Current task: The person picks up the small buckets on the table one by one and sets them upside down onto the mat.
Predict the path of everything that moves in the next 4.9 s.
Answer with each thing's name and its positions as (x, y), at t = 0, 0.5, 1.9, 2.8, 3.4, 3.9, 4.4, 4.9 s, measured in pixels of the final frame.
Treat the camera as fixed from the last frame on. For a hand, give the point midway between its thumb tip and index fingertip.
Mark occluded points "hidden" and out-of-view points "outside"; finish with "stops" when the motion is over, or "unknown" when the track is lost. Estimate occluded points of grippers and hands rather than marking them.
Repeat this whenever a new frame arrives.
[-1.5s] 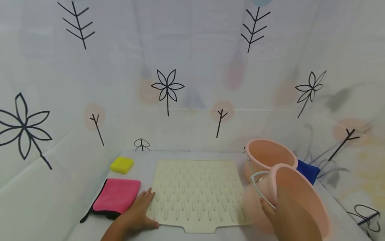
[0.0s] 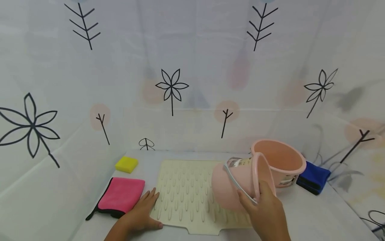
small pink plastic bucket: (242, 183) (230, 178) (213, 179) (215, 179) (214, 180) (211, 183) (206, 185) (204, 183)
right hand: (251, 188) (245, 184) (230, 186) (232, 189) (233, 190) (229, 192) (225, 194) (240, 194)

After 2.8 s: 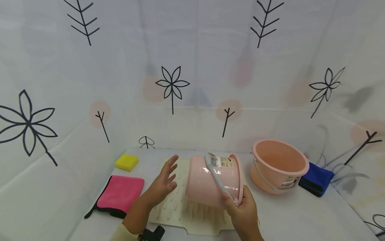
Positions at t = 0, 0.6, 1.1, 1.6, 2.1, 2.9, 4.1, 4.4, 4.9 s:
small pink plastic bucket: (215, 180) (214, 181) (211, 184) (206, 186) (204, 184) (194, 181) (165, 176) (156, 173) (148, 180)
left hand: (184, 168) (195, 177) (194, 178) (193, 179) (190, 177) (180, 175) (153, 170) (144, 167) (137, 171)
right hand: (232, 191) (233, 191) (229, 194) (226, 196) (240, 196) (252, 216) (255, 217) stops

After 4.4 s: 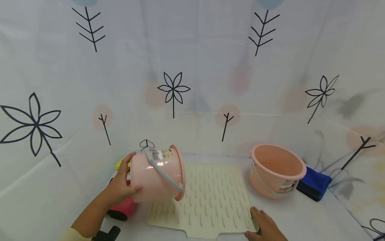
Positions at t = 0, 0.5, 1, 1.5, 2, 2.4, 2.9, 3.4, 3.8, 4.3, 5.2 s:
small pink plastic bucket: (157, 175) (149, 181) (156, 185) (166, 184) (171, 182) (174, 181) (174, 180) stops
left hand: (145, 168) (138, 172) (153, 178) (171, 172) (183, 164) (189, 162) (193, 161) (193, 160) (192, 152) (158, 158) (164, 203)

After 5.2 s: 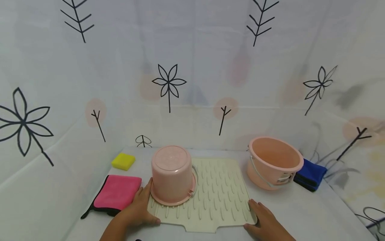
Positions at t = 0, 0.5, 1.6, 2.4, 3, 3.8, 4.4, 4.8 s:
small pink plastic bucket: (274, 163) (274, 163) (274, 163) (275, 164) (275, 163) (274, 164) (257, 160) (256, 161)
right hand: (251, 216) (262, 213) unknown

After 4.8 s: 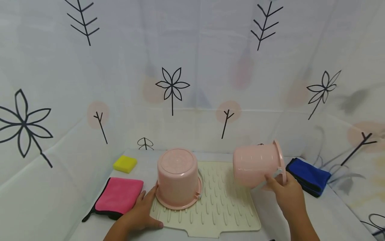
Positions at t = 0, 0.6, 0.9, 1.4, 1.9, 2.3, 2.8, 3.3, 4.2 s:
small pink plastic bucket: (259, 165) (254, 168) (251, 168) (248, 168) (248, 168) (246, 169) (247, 168) (246, 169) (247, 172)

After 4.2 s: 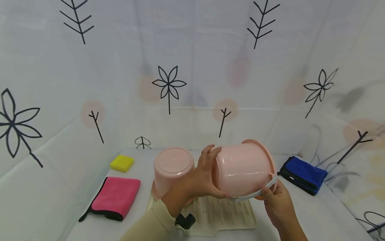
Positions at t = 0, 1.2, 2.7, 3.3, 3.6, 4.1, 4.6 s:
small pink plastic bucket: (243, 171) (233, 162) (230, 182) (230, 183) (229, 182) (226, 179) hidden
left hand: (230, 172) (225, 164) (242, 174) (256, 178) (257, 169) (253, 161) unknown
right hand: (266, 176) (256, 195) (252, 213) stops

